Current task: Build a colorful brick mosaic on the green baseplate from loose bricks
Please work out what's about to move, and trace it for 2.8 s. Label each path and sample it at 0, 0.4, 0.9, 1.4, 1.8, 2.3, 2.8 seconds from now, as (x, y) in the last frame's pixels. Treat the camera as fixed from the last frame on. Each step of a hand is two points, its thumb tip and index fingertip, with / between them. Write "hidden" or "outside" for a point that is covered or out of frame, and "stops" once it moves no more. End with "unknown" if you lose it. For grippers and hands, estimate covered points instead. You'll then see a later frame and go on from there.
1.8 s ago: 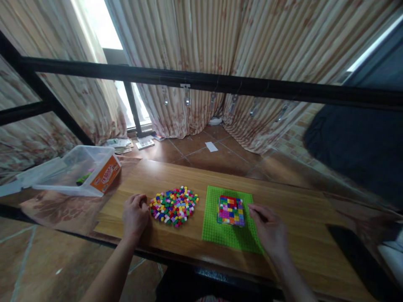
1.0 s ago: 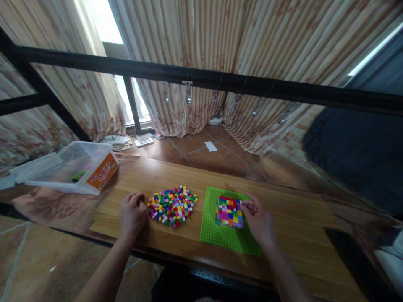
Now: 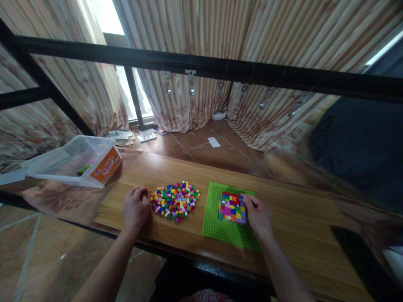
small dark brick: hidden hidden hidden (193, 212) (229, 209) (242, 202) (241, 200)
right hand: (244, 196)/(240, 196) (251, 197)/(246, 196) (195, 214)/(191, 212) (196, 214)/(191, 214) (232, 213)/(229, 210) (245, 205)/(243, 203) (242, 202)/(241, 202)

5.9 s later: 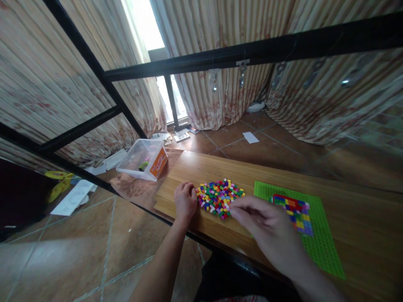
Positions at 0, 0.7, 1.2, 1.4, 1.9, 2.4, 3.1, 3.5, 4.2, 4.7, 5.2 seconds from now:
small light pink brick: hidden (220, 199) (317, 210) (307, 204) (304, 202) (303, 201) (306, 201) hidden hidden hidden hidden
small white brick: hidden hidden hidden hidden hidden hidden hidden hidden hidden (234, 209) (324, 215)

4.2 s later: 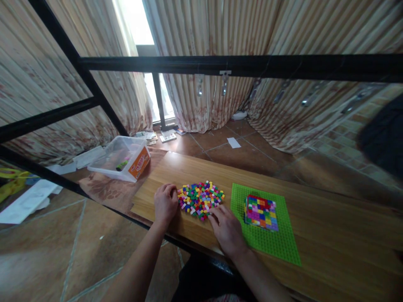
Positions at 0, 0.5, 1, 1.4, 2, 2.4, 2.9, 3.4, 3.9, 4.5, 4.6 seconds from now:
small white brick: hidden (213, 211) (287, 214) (275, 203) (275, 202) (275, 202) (275, 202) (272, 201) stops
right hand: (212, 215)/(208, 215) (218, 219)/(209, 217) (285, 216)/(280, 212) (279, 208)/(274, 205) (279, 208)/(272, 205) (278, 207)/(274, 204) (276, 205)/(274, 202) (272, 203)/(270, 201) (285, 206)/(280, 207) (221, 208)/(214, 208) (220, 207)/(215, 207)

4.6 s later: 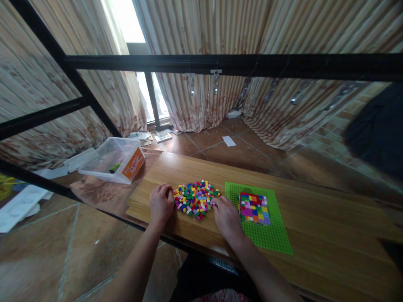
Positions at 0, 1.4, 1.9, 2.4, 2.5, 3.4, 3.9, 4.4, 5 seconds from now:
small pink brick: (213, 205) (263, 198) (263, 199) (263, 198) (263, 198) hidden hidden hidden hidden
left hand: (171, 190)/(173, 189) (171, 189)/(172, 188) (171, 189)/(173, 188) (171, 190)/(173, 188) (171, 189)/(173, 188) (171, 190)/(173, 189) (171, 191)/(174, 189) (171, 189)/(173, 189) (227, 229)/(227, 230)
right hand: (216, 205)/(211, 206) (264, 201)/(261, 201) (263, 201)/(262, 200) (261, 201)/(263, 196) (260, 201)/(262, 196) (235, 214)/(231, 211) (211, 212)/(206, 209) (211, 212)/(208, 211) (228, 232)/(227, 229)

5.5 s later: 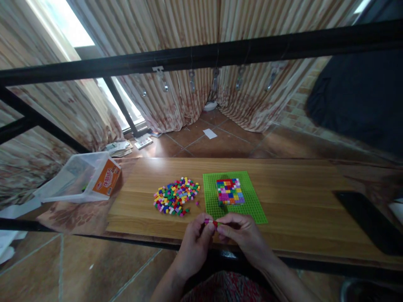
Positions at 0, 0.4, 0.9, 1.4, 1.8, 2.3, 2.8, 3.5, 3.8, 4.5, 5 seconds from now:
small lime green brick: (219, 224) (242, 205) (241, 183) (238, 182) (238, 182) hidden hidden hidden hidden hidden hidden
pink and red brick stack: (211, 222) (206, 218) (202, 217) (204, 218) (203, 218) (210, 216) (218, 220) (214, 223) hidden hidden hidden
left hand: (216, 223)/(215, 229) (210, 217)/(207, 224) (207, 216)/(204, 223) (207, 217)/(206, 224) (208, 218)/(206, 224) (212, 218)/(213, 221) (218, 222)/(222, 224) (209, 221)/(212, 228) (201, 223)/(201, 229) (185, 209)/(186, 213) (186, 206)/(189, 206)
right hand: (217, 228)/(216, 227) (244, 206)/(241, 203) (243, 186)/(240, 185) (239, 185)/(239, 183) (238, 183)/(239, 184) (227, 212)/(225, 209) (221, 221)/(219, 222) (218, 221)/(215, 220) (201, 221)/(200, 222) (189, 205)/(189, 207) (193, 202)/(189, 202)

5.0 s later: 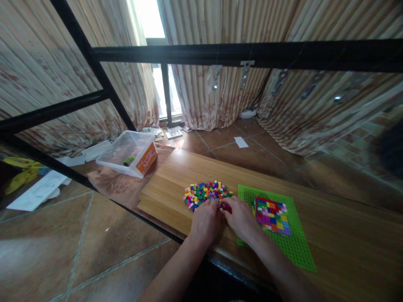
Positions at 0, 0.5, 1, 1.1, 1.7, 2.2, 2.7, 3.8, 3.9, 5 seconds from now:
small yellow brick: hidden hidden hidden (224, 219) (269, 243) (282, 211) (282, 211) (283, 210) (285, 212) hidden
small purple brick: hidden hidden hidden hidden (259, 248) (244, 231) (245, 233) (246, 233) (246, 233) (270, 228)
left hand: (217, 211)/(220, 212) (187, 192)/(194, 188) (210, 207)/(212, 208) (222, 222)/(223, 223) (259, 249)/(260, 253) (245, 235)/(245, 234) (245, 235)/(245, 235) (247, 235)/(246, 236) (247, 235)/(246, 236) (247, 241)/(247, 235)
right hand: (224, 210)/(220, 207) (226, 208)/(220, 208) (226, 214)/(222, 210) (227, 220)/(223, 217) (274, 243)/(268, 245) (287, 213)/(280, 211) (287, 213)/(281, 210) (284, 210)/(286, 210) (287, 212)/(288, 211) (275, 232)/(268, 229)

